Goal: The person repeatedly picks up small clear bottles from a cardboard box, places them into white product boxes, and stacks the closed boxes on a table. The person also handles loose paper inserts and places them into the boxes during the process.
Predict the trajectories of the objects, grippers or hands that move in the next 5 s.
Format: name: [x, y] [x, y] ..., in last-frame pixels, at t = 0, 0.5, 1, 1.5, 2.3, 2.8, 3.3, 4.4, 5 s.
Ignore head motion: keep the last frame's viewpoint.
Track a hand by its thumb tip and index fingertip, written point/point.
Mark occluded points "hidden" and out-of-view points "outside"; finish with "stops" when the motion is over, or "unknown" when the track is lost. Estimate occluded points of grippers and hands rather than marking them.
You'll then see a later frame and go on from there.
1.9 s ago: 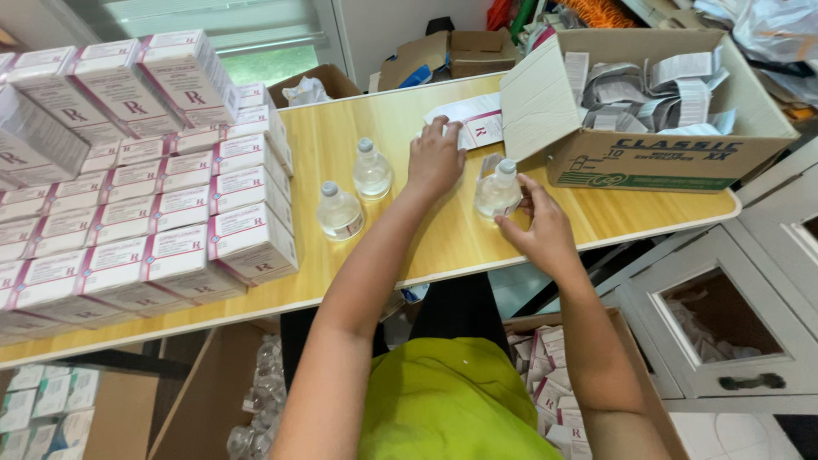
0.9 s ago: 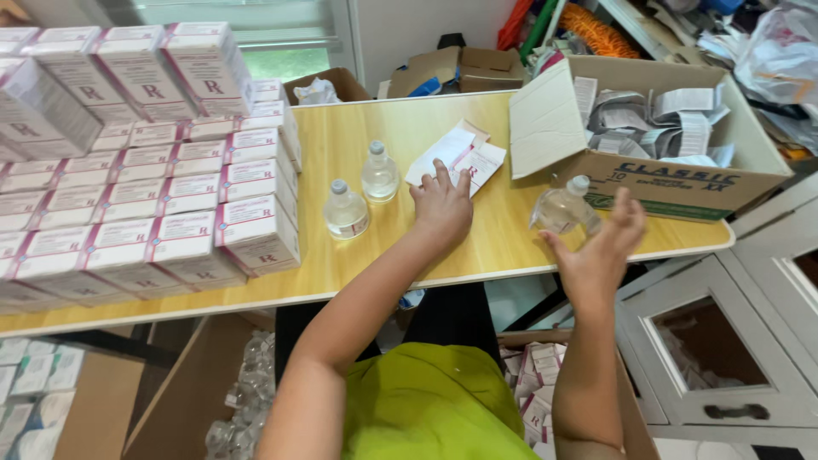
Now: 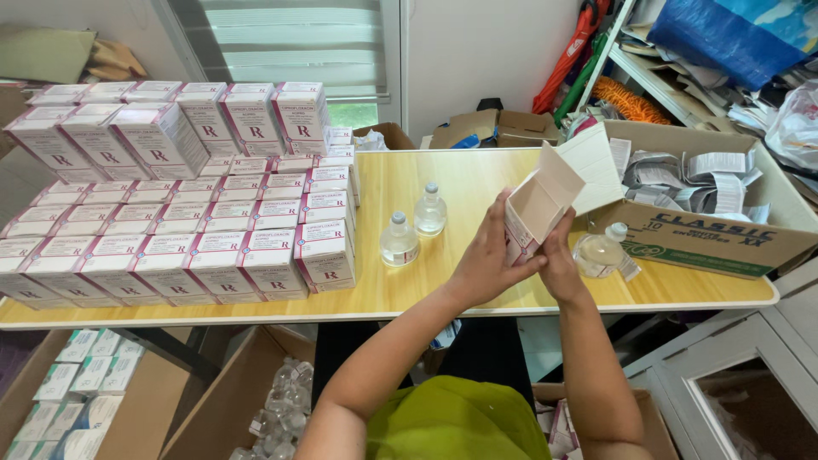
small clear bottle with grey cap: [601, 252] [601, 252] [601, 252] [601, 252] [601, 252] [601, 252] [596, 247] [528, 225] [530, 229]
white and pink Rx carton: [537, 212] [545, 217] [524, 233] [521, 231] [509, 208] [501, 236] [499, 237] [504, 237] [493, 236]
left hand: [542, 261]/[501, 187] [533, 260]/[509, 195] [530, 263]/[504, 211] [531, 264]/[493, 191] [535, 243]/[479, 184] [509, 267]/[485, 205] [507, 274]/[483, 203] [510, 278]/[495, 209] [504, 274]/[492, 206]
right hand: [553, 229]/[557, 194] [595, 246]/[575, 174] [534, 242]/[529, 210] [501, 279]/[510, 216] [505, 278]/[526, 247] [648, 258]/[676, 251] [562, 257]/[646, 234] [546, 244]/[549, 208] [525, 247]/[517, 234]

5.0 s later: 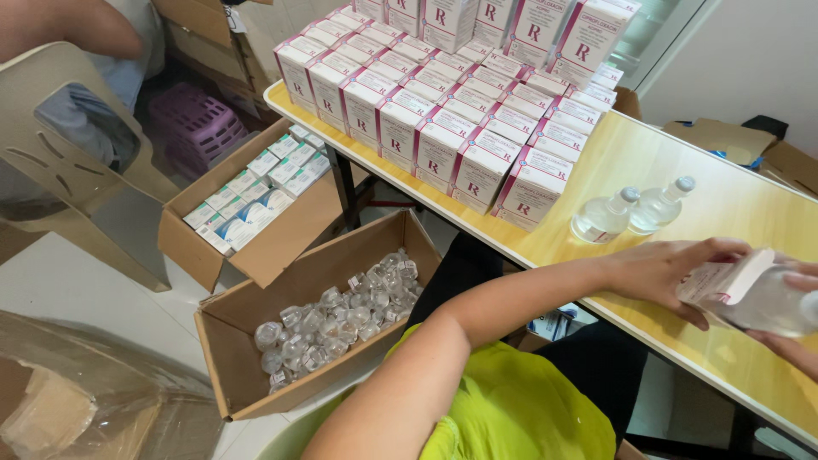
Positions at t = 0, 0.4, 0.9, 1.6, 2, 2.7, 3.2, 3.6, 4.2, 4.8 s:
small clear bottle with grey cap: [773, 303] [757, 305] [761, 306] hidden hidden hidden [777, 289] hidden hidden hidden
left hand: [705, 329]/[750, 252] [701, 326]/[745, 250] [702, 321]/[751, 246] [697, 327]/[737, 257] [690, 329]/[727, 261] [686, 323]/[729, 254] [697, 333]/[731, 249] [717, 291]/[746, 242] [712, 270]/[734, 229] [709, 266]/[739, 233]
right hand: [728, 316]/[723, 297] [705, 313]/[704, 291] [726, 323]/[746, 267] [742, 318]/[746, 285] [728, 328]/[739, 303] [722, 331]/[714, 316] [793, 297]/[793, 263] [803, 290]/[795, 264] [760, 296]/[779, 277] [764, 285]/[764, 285]

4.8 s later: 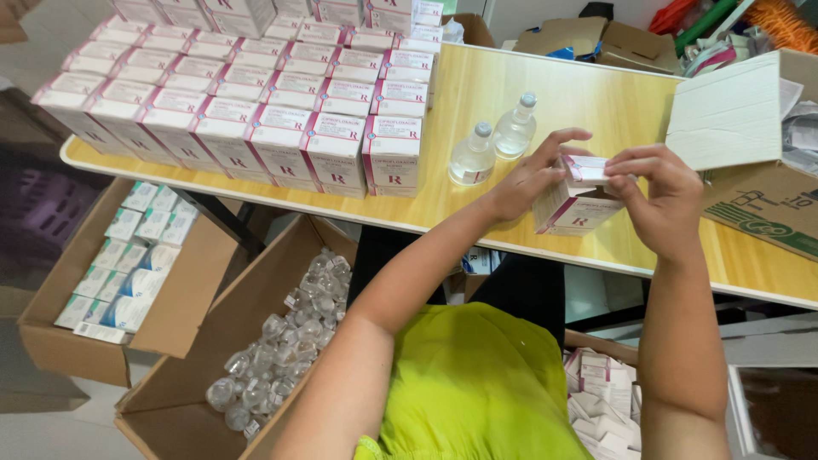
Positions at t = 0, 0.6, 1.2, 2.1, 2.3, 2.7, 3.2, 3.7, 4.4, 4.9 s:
white and pink Rx carton: [580, 197] [581, 193] [576, 119] outside outside stops
bunch of flattened Rx cartons: hidden hidden hidden hidden hidden hidden outside [693, 458] outside outside
left hand: [569, 172]/[584, 132] [577, 182]/[590, 152] [528, 155]/[526, 96] [188, 92]/[166, 62] [221, 106]/[199, 75] [435, 191]/[433, 151] [692, 390]/[717, 373] [698, 428]/[711, 418] [683, 433]/[694, 422] [646, 436]/[669, 416]
right hand: [613, 175]/[613, 174] [610, 195]/[613, 187] [556, 161]/[572, 114] outside outside [602, 128]/[616, 102] [701, 444]/[716, 435] outside outside outside

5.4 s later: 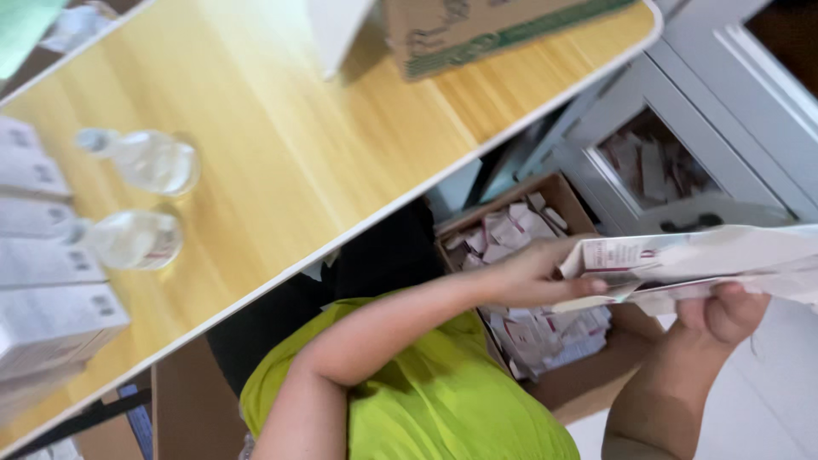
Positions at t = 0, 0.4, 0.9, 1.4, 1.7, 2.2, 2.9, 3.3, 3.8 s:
bunch of flattened Rx cartons: [690, 266] [356, 141] [266, 188] [294, 180] [308, 140] [249, 166] stops
white and pink Rx carton: hidden [400, 150] [344, 170] [379, 158] [385, 120] [375, 138] [274, 101] [120, 116] [127, 174]
left hand: [597, 285]/[616, 239] [312, 181]/[337, 158] [255, 221]/[308, 195] [323, 211]/[361, 200] [347, 161]/[376, 155] [301, 233]/[244, 198] [349, 201]/[184, 169] [234, 197]/outside [233, 215]/[73, 152]
right hand: [731, 276]/[744, 222] [441, 101]/[434, 39] [322, 120]/[342, 38] [327, 58]/outside [333, 60]/[313, 12] [390, 227]/[370, 121] [358, 40]/[344, 10] [157, 6]/outside [75, 171]/[79, 107]

